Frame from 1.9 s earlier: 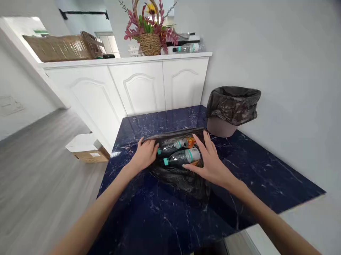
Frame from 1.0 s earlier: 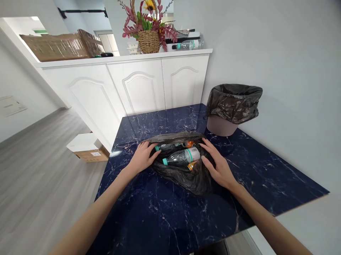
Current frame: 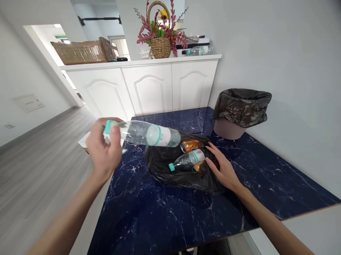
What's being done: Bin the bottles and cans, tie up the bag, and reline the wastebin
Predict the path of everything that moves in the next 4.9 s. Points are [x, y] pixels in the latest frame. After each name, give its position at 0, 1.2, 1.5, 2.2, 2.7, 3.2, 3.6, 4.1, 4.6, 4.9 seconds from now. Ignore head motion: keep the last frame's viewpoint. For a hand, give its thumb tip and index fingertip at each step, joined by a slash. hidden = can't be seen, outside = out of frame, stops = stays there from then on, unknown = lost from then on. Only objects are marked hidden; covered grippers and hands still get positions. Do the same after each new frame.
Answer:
clear plastic bottle with teal cap: [145, 134] [126, 144] stops
clear plastic bottle with teal cap: [188, 160] [188, 160] [188, 160] [189, 159] [148, 160] [113, 159] [117, 156] [116, 153] stops
black plastic trash bag: [184, 169] [182, 169] [182, 169] [186, 169] [186, 165] [184, 165] [183, 164] [183, 164] [185, 165] [186, 160]
left hand: [114, 125]/[121, 125] [128, 130]/[119, 123] [132, 139]/[130, 133] [179, 169]/[176, 159] [137, 150]/[135, 146] [106, 144]/[102, 144] [112, 142]/[106, 145] [115, 145]/[101, 134] [184, 177]/[186, 172] [204, 169]/[198, 160]

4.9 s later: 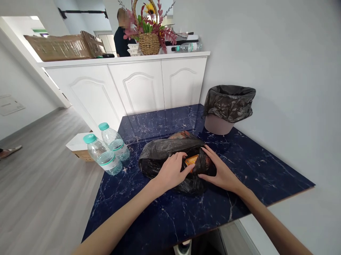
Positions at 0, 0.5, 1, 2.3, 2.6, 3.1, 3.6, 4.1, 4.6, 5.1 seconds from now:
orange soda can: [192, 161] [189, 159] [123, 179] [100, 183] stops
orange soda can: [178, 148] [178, 148] [178, 148] hidden [177, 141] [176, 140] [156, 130] [132, 138] [127, 140] [127, 138]
black plastic trash bag: [176, 159] [176, 158] [176, 162] [174, 163] [175, 159] [175, 151] [179, 161] [183, 157] [183, 157] [176, 156]
left hand: [194, 166]/[189, 157] [192, 167]/[186, 151] [118, 188]/[96, 161] [165, 173]/[169, 165] [165, 155]/[166, 147] [172, 153]/[165, 139] [174, 155]/[167, 146] [172, 157]/[168, 148] [172, 157]/[168, 149] [165, 149]/[158, 137]
right hand: [199, 173]/[202, 148] [200, 170]/[202, 147] [199, 171]/[201, 149] [183, 161]/[175, 154] [183, 149]/[176, 138] [181, 144]/[172, 135] [154, 134]/[156, 124] [130, 145]/[131, 131] [131, 148]/[128, 131] [194, 138]/[194, 133]

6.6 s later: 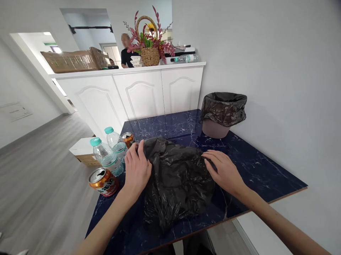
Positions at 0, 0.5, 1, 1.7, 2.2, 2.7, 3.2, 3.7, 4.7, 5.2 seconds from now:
black plastic trash bag: [177, 181] [175, 173] [178, 178] [179, 178] [174, 184] [179, 183] [175, 185] [178, 179] [175, 174] [177, 171]
left hand: [148, 159]/[145, 142] [172, 158]/[168, 151] [179, 150]/[176, 143] [161, 207]/[157, 213] unknown
right hand: [204, 164]/[199, 157] [196, 174]/[197, 160] [203, 180]/[204, 163] [206, 179]/[206, 165] [211, 178]/[209, 166] [199, 186]/[196, 168] [198, 182]/[196, 166] [205, 200]/[196, 179] [203, 177]/[201, 183] [198, 177]/[194, 163]

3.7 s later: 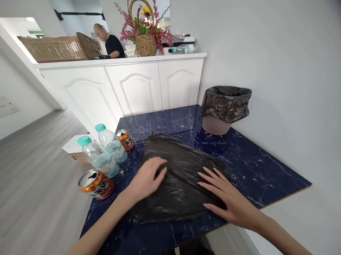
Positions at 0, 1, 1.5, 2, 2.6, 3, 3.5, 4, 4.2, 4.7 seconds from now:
black plastic trash bag: [178, 181] [175, 176] [177, 171] [179, 169] [183, 168] [180, 169] [189, 173] [194, 194] [204, 187] [210, 179]
left hand: [164, 171]/[166, 162] [156, 144]/[153, 137] [183, 175]/[185, 159] [162, 156]/[164, 146] [161, 184]/[167, 167] [157, 195]/[163, 174] [167, 200]/[172, 193] [163, 208]/[143, 163] [181, 193]/[173, 171] [212, 200]/[217, 180]
right hand: [207, 203]/[198, 181] [206, 178]/[203, 184] [200, 178]/[195, 163] [196, 182]/[191, 166] [210, 170]/[200, 157] [210, 166]/[201, 152] [170, 196]/[160, 177] unknown

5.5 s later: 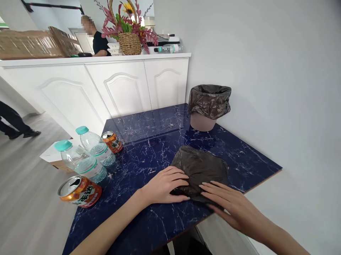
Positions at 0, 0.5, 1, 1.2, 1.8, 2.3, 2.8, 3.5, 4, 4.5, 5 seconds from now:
black plastic trash bag: [200, 174] [205, 166] [203, 162] [201, 162] [200, 160] [210, 146] [228, 141] stops
left hand: [189, 200]/[192, 187] [188, 158]/[186, 163] [183, 156]/[183, 152] [180, 156]/[181, 153] [171, 156]/[170, 155] [171, 156]/[169, 156] [171, 157]/[170, 157] [171, 160]/[171, 159] [162, 178]/[163, 180] stops
right hand: [211, 209]/[198, 194] [223, 159]/[222, 152] [191, 167]/[189, 156] [192, 167]/[189, 156] [185, 182]/[190, 166] [204, 159]/[207, 149] [241, 138]/[235, 138] [215, 145]/[220, 135] [196, 177]/[192, 158] stops

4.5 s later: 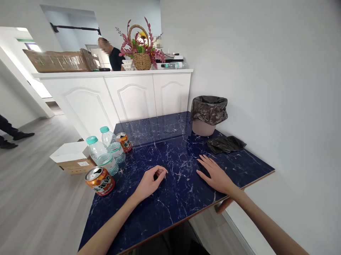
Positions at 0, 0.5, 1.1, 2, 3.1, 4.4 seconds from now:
mauve wastebin with black liner: [207, 115] [207, 115] [207, 115] [207, 115] [200, 116] [172, 153]
left hand: [167, 171]/[168, 174] [167, 170]/[167, 173] [166, 169]/[167, 173] [164, 166]/[164, 172] [164, 167]/[166, 173] [149, 165]/[143, 156]
right hand: [198, 172]/[196, 159] [197, 172]/[196, 160] [198, 171]/[195, 160] [199, 171]/[195, 159] [198, 107]/[202, 111] [185, 158]/[194, 137]

